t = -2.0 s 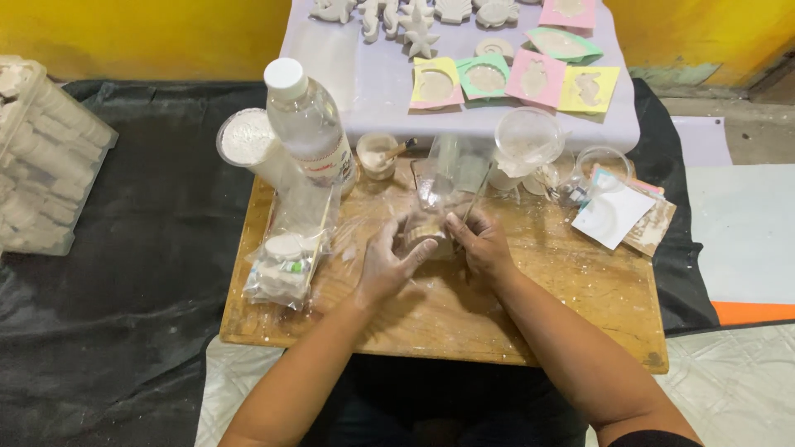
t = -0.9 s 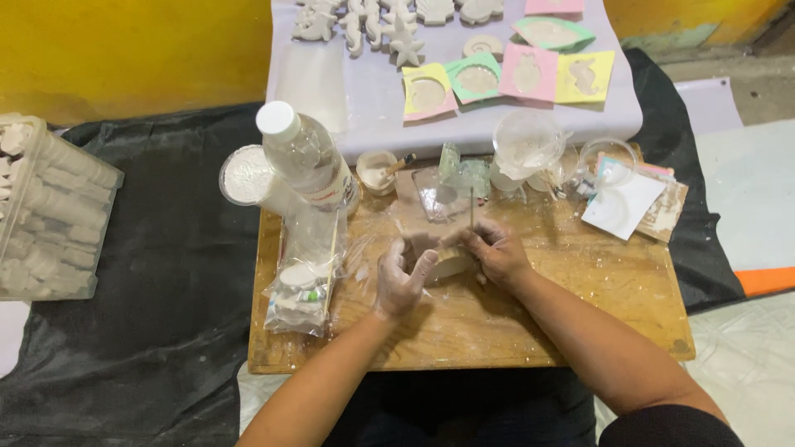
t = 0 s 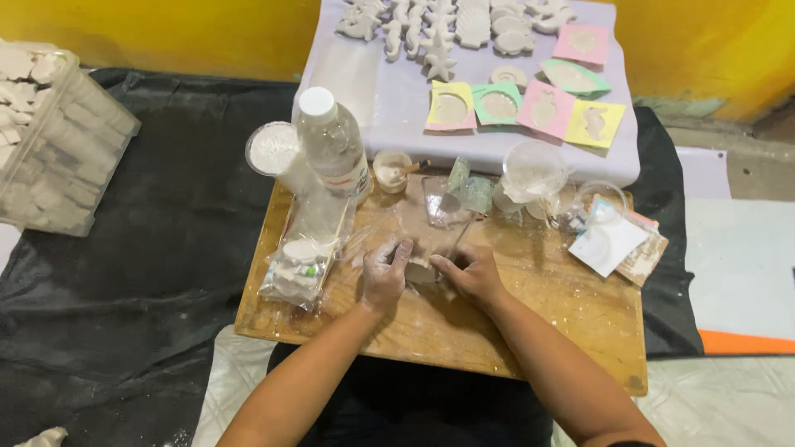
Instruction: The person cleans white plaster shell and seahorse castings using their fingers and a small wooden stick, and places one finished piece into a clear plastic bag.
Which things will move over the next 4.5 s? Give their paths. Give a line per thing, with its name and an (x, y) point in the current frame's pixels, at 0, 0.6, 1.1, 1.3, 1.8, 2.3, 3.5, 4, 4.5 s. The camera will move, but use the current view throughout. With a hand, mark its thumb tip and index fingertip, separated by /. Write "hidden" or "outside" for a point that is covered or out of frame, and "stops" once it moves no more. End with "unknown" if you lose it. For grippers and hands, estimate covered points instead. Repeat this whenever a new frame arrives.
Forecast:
clear plastic bag with plaster shell: (429, 242) (396, 261) (309, 245) (307, 246) (308, 243) (300, 249) (310, 241) stops
left hand: (413, 243)/(422, 252) (373, 256)/(380, 262) (278, 236)/(278, 237) (278, 237)/(275, 234) (285, 233)/(279, 232) (291, 250)/(256, 234) (437, 195)/(432, 186) (438, 189)/(435, 179) (438, 187)/(436, 179)
right hand: (432, 257)/(438, 264) (404, 273)/(413, 281) (312, 253)/(320, 257) (310, 254)/(318, 257) (324, 247)/(335, 253) (356, 258)/(364, 258) (459, 215)/(469, 228) (465, 193)/(465, 211) (483, 203)/(483, 197)

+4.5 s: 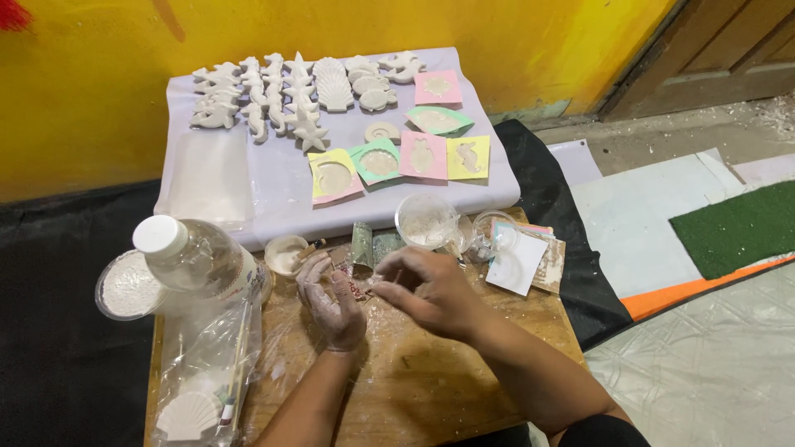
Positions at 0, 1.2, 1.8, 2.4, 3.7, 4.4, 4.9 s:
yellow seahorse mold: (468, 158) (468, 158) (468, 158) (469, 163) (338, 267) (412, 214) (482, 154)
left hand: (335, 269)/(331, 260) (337, 271)/(333, 261) (335, 272)/(331, 262) (348, 284)/(349, 268) (309, 269)/(326, 281) (306, 297)/(329, 277) (317, 282)/(331, 271)
right hand: (379, 284)/(378, 275) (488, 155)/(494, 155) (477, 152)/(482, 158) (488, 160)/(495, 166) (361, 265)/(364, 273) (439, 216)/(446, 226) (492, 149)/(500, 152)

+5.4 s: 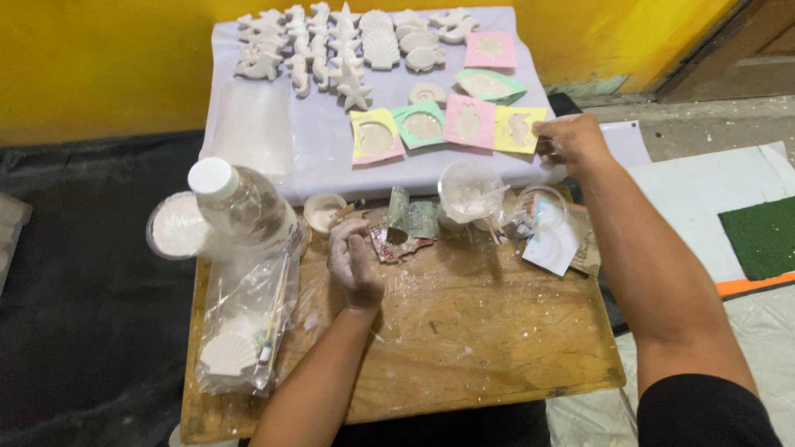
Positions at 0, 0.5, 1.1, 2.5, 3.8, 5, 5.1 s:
left hand: (354, 236)/(368, 226) (350, 233)/(364, 230) (352, 228)/(368, 233) (349, 246)/(330, 239) stops
right hand: (531, 127)/(536, 133) (538, 89)/(537, 110) (397, 208)/(391, 209) (363, 210)/(361, 190) (275, 154)/(303, 152) (305, 146)/(313, 139) (313, 142)/(319, 136)

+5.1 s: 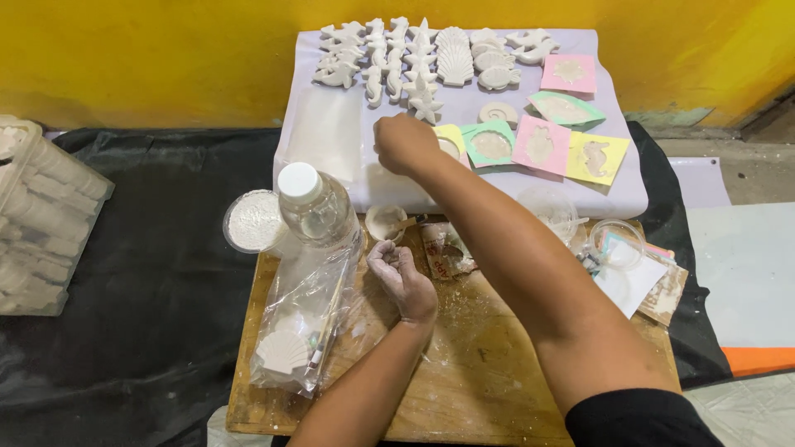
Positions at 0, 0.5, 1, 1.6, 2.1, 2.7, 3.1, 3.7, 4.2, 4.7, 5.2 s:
left hand: (403, 250)/(391, 245) (395, 253)/(396, 246) (403, 248)/(414, 249) (421, 248)/(421, 240) (427, 246)/(426, 259) (418, 242)/(420, 242) (418, 242)/(421, 242) (425, 241)/(424, 244) (425, 243)/(424, 244) (417, 244)/(422, 243) (418, 246)/(424, 267)
right hand: (382, 154)/(389, 148) (425, 95)/(454, 106) (493, 95)/(462, 100) (492, 98)/(472, 101) (458, 109)/(456, 102) (418, 117)/(444, 104) (421, 121)/(433, 101) (424, 120)/(434, 105) (426, 108)/(436, 99) (479, 83)/(470, 92) (484, 75)/(505, 86)

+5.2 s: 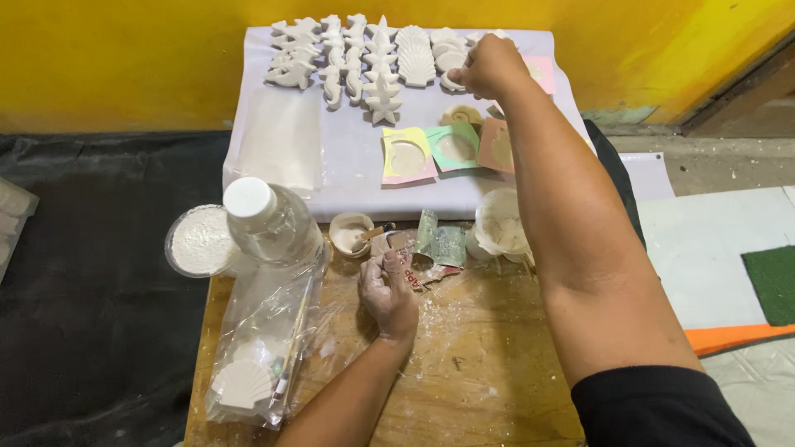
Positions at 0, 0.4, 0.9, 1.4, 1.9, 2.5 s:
white plaster scallop shell: (416, 68) (416, 68) (409, 62) (411, 72) (420, 124) (439, 276)
left hand: (388, 256)/(396, 277) (394, 257)/(396, 253) (397, 251)/(398, 247) (399, 246)/(397, 242) (408, 259)/(415, 251) (422, 267)/(443, 266)
right hand: (447, 75)/(469, 86) (448, 82)/(460, 83) (419, 87)/(421, 43) (422, 84)/(427, 71) (437, 133)/(451, 139) (454, 275)/(442, 274)

